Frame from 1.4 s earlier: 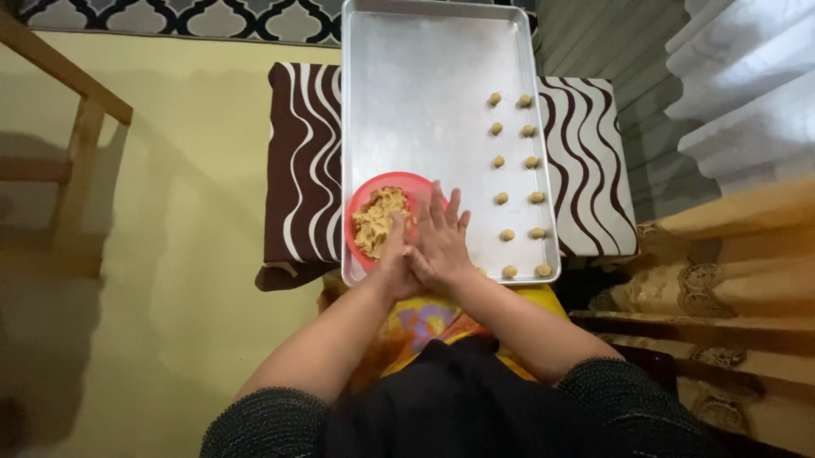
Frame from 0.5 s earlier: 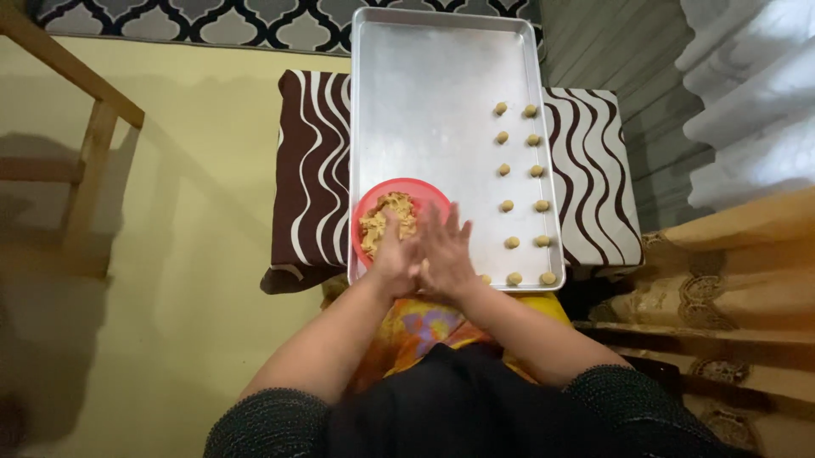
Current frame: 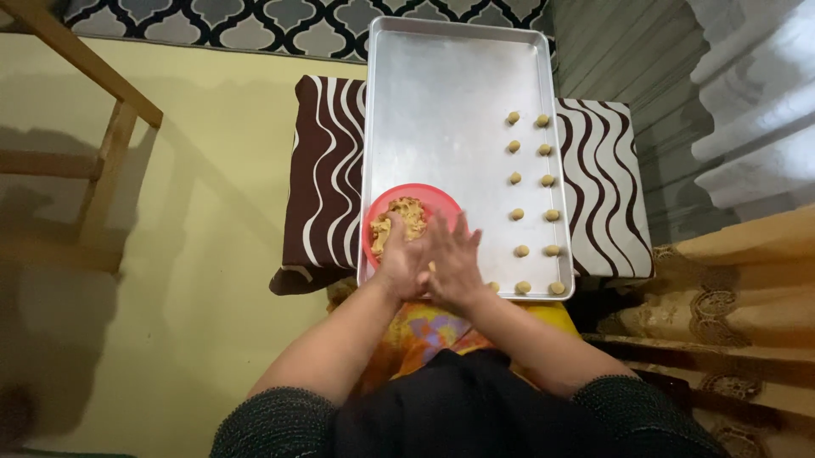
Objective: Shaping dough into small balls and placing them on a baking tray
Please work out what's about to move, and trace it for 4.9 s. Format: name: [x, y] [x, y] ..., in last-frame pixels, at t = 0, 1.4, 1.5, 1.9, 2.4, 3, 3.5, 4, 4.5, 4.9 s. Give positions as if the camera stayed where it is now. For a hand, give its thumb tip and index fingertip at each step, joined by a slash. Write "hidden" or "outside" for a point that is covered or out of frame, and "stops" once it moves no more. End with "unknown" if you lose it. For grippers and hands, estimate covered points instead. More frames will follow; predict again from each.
small dough ball: [430, 266] [433, 254] [427, 252] [418, 261] [422, 270] [429, 261] [428, 273] [432, 273] [429, 261] [481, 248]
left hand: [382, 215]/[447, 222] [386, 205]/[452, 218] [379, 204]/[446, 217] [382, 212]/[432, 209] [404, 220]/[448, 221] [383, 213]/[447, 218] [382, 209]/[450, 214] [392, 219]/[456, 225] [401, 218]/[446, 231] [417, 206]/[432, 226]
right hand: [414, 281]/[427, 218] [439, 253]/[435, 197] [446, 247]/[449, 187] [395, 305]/[396, 235] [398, 308]/[401, 240] [429, 261]/[432, 205] [408, 299]/[410, 233] [407, 300]/[413, 235] [431, 286]/[427, 264] [477, 255]/[481, 235]

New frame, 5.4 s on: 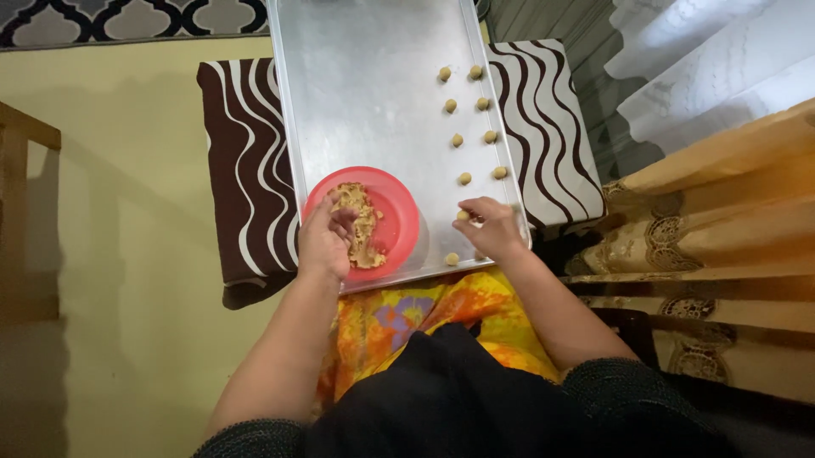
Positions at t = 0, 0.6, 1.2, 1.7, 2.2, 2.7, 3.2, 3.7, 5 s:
small dough ball: [462, 215] [445, 226] stops
left hand: [324, 197]/[332, 196] [328, 203]/[335, 203] [317, 199]/[321, 200] [318, 198]/[320, 199] [317, 199]/[319, 200] [318, 199]/[326, 197] [319, 200]/[326, 198] [318, 199]/[326, 197] [305, 197]/[304, 203]
right hand: [454, 223]/[459, 206] [437, 238]/[442, 211] [451, 233]/[444, 217] [442, 235]/[439, 223] [450, 254]/[456, 247] [453, 260]/[456, 253] [462, 234]/[458, 224] [453, 236]/[445, 219] [454, 240]/[445, 220]

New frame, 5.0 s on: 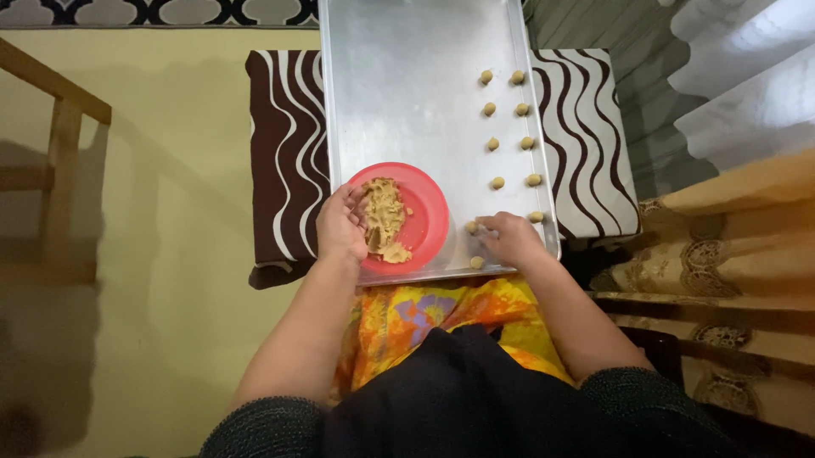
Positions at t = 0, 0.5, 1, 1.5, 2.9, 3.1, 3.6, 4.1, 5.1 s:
small dough ball: hidden hidden hidden hidden [410, 215] [413, 206] [405, 201] [412, 202] [383, 222]
left hand: [344, 186]/[343, 192] [349, 184]/[341, 185] [346, 184]/[336, 188] [343, 182]/[335, 187] [336, 177]/[337, 182] [336, 177]/[337, 184] [338, 178]/[339, 184] [338, 177]/[338, 183] [375, 186]/[382, 196]
right hand: [485, 242]/[477, 222] [426, 231]/[421, 225] [407, 231]/[390, 194] [406, 225]/[405, 210] [408, 216]/[413, 213] [413, 204]/[412, 201] [416, 222]/[393, 185] [419, 216]/[416, 203] [378, 228]/[380, 221]

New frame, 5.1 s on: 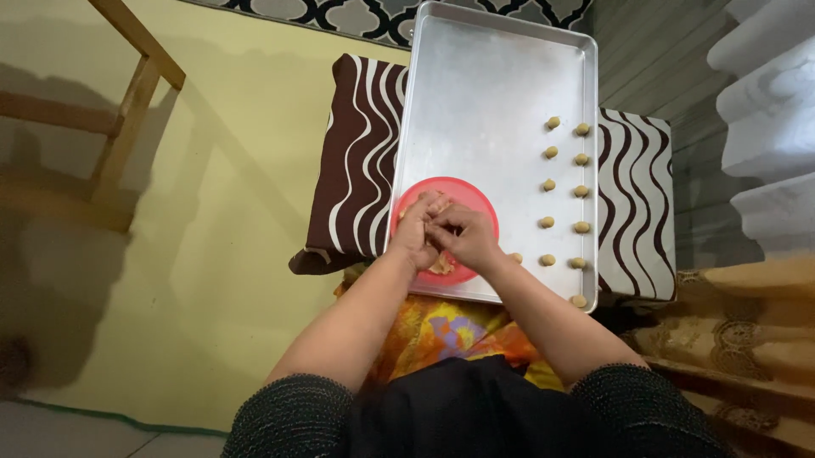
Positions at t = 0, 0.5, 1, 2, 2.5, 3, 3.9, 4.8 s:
small dough ball: [433, 229] [434, 233] [436, 228] [427, 222] [430, 246] [438, 237] [433, 223] [420, 246]
left hand: [432, 193]/[437, 204] [411, 177]/[464, 199] [414, 183]/[454, 199] [393, 174]/[442, 177] [385, 182]/[444, 189] [409, 186]/[445, 209] [434, 183]/[436, 195] [379, 183]/[438, 187]
right hand: [427, 234]/[431, 227] [439, 229]/[440, 213] [439, 230]/[442, 226] [465, 217]/[476, 201] [416, 260]/[424, 190] [421, 229]/[449, 170] [434, 221]/[433, 215] [396, 280]/[403, 207]

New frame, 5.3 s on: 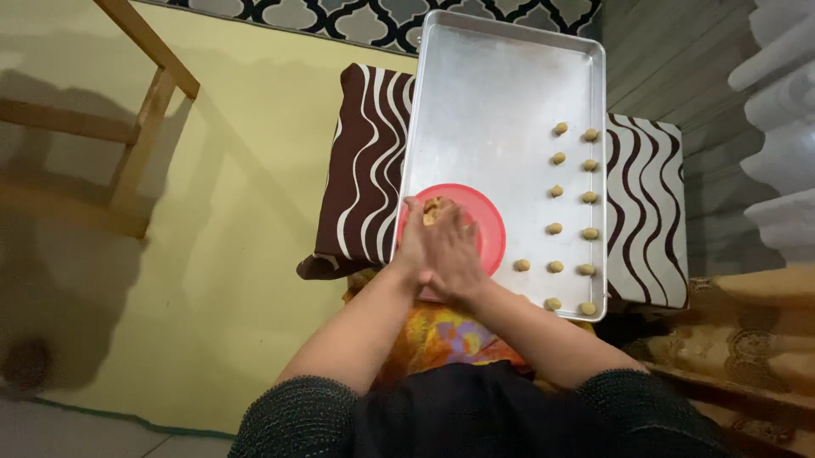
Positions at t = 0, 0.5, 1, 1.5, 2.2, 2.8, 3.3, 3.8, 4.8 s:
small dough ball: [432, 258] [434, 255] [442, 255] [449, 251] [434, 266] [449, 260] stops
left hand: [406, 196]/[457, 205] [395, 190]/[454, 204] [406, 199]/[464, 208] [422, 201]/[477, 199] [407, 214]/[450, 212] [405, 199]/[459, 211] [418, 196]/[465, 219] [413, 195]/[464, 209] [408, 203]/[463, 207]
right hand: [414, 266]/[432, 197] [418, 258]/[451, 203] [428, 250]/[453, 204] [436, 231]/[473, 192] [420, 281]/[447, 214] [439, 261]/[460, 203] [426, 266]/[454, 207] [429, 268]/[450, 216] [424, 291]/[445, 224]

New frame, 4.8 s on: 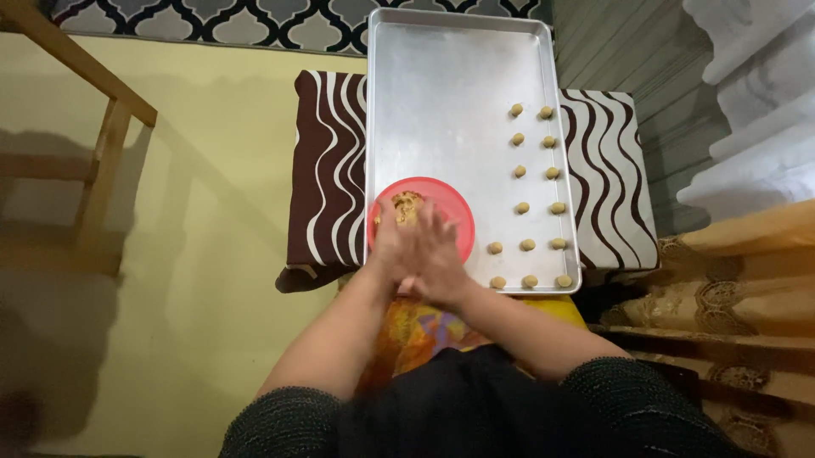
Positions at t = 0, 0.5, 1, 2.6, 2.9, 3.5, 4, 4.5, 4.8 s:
small dough ball: [418, 258] [418, 258] [420, 259] [421, 248] [414, 259] [428, 248] [428, 249] [430, 247] [417, 259]
right hand: [395, 289]/[408, 219] [392, 288]/[410, 210] [390, 285]/[412, 206] [406, 240]/[438, 180] [389, 283]/[406, 215] [407, 256]/[432, 196] [437, 225]/[447, 176] [411, 240]/[436, 182] [391, 279]/[405, 214]

